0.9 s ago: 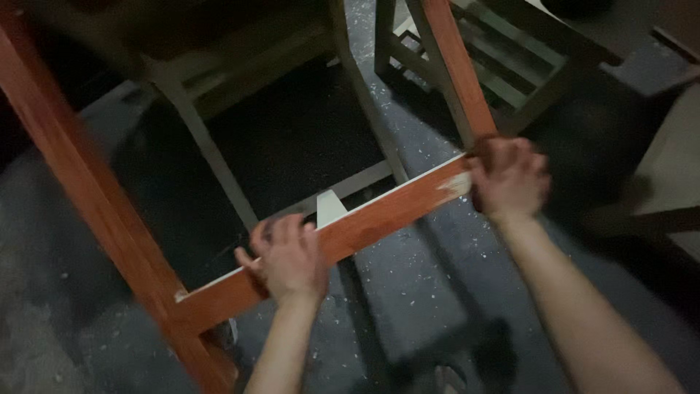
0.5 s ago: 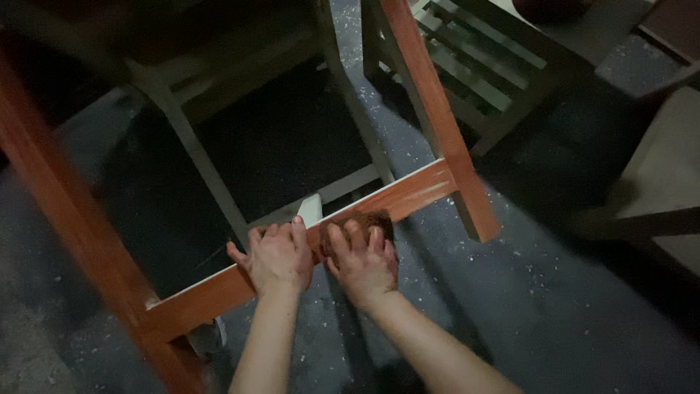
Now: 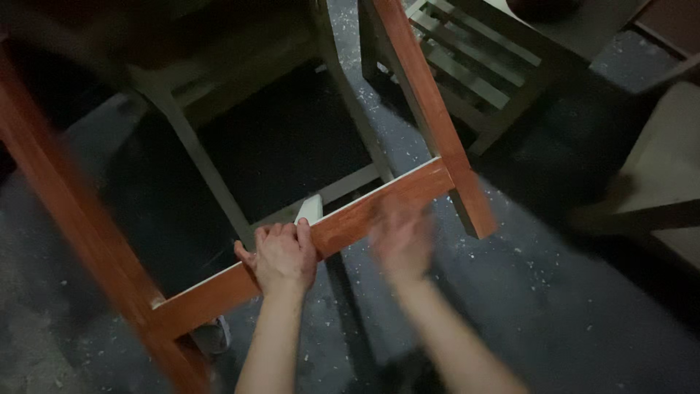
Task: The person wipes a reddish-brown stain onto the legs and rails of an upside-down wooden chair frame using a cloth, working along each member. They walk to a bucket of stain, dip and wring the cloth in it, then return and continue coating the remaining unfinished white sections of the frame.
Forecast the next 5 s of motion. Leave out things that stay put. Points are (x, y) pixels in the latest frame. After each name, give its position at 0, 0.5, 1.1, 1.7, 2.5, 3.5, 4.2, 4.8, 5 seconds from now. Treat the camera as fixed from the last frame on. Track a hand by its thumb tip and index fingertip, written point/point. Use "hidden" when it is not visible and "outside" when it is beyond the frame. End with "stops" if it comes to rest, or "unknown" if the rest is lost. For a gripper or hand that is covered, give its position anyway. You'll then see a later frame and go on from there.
brown stain-soaked cloth: (400, 222) (452, 185) (456, 179) (325, 230) (222, 279) (473, 209) (431, 137) (431, 169) (353, 212)
left hand: (300, 221)/(292, 231) (299, 222)/(291, 233) (292, 223)/(286, 236) (203, 253)/(199, 237) (158, 301)/(157, 282) (365, 174)/(359, 205) (368, 178)/(366, 201) (256, 202)/(253, 197) (163, 214)/(166, 206)
right hand: (376, 230)/(390, 202) (438, 179)/(456, 157) (443, 169)/(453, 143) (310, 249)/(317, 215) (227, 301)/(197, 287) (462, 222)/(470, 174) (426, 144)/(419, 95) (424, 167)/(430, 129) (332, 203)/(332, 192)

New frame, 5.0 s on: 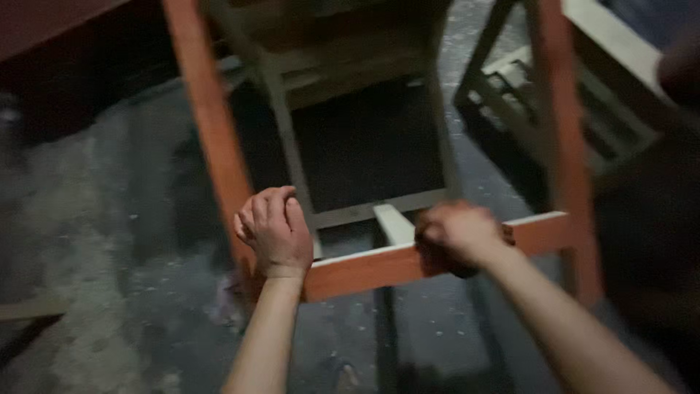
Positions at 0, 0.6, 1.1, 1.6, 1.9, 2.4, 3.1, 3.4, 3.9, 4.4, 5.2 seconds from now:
brown stain-soaked cloth: (451, 245) (397, 262) (340, 270) (330, 248) (340, 255) (316, 263) (309, 301) (294, 247) (291, 250) (305, 220) (263, 124)
left hand: (294, 203)/(294, 194) (203, 214)/(209, 208) (226, 213)/(231, 209) (228, 212)/(235, 209) (212, 222)/(217, 218) (225, 221)/(229, 216) (181, 241)/(190, 237) (185, 239)/(193, 234) (191, 233)/(199, 230) (198, 230)/(206, 227) (173, 212)/(182, 209)
right hand: (434, 231)/(433, 219) (367, 255)/(366, 247) (306, 264)/(311, 256) (307, 275)/(299, 275) (302, 266)/(309, 254) (303, 272)/(303, 270) (290, 355)/(284, 348) (284, 273)/(272, 247) (273, 278)/(261, 254) (309, 223)/(302, 210) (264, 136)/(245, 104)

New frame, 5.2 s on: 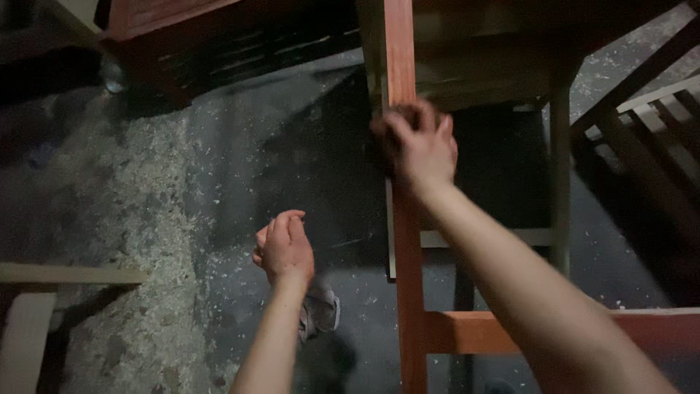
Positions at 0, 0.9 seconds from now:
brown stain-soaked cloth: (400, 140) (415, 282)
left hand: (297, 218)/(301, 215) (325, 231)/(329, 227)
right hand: (396, 152)/(388, 118) (418, 280)/(419, 252)

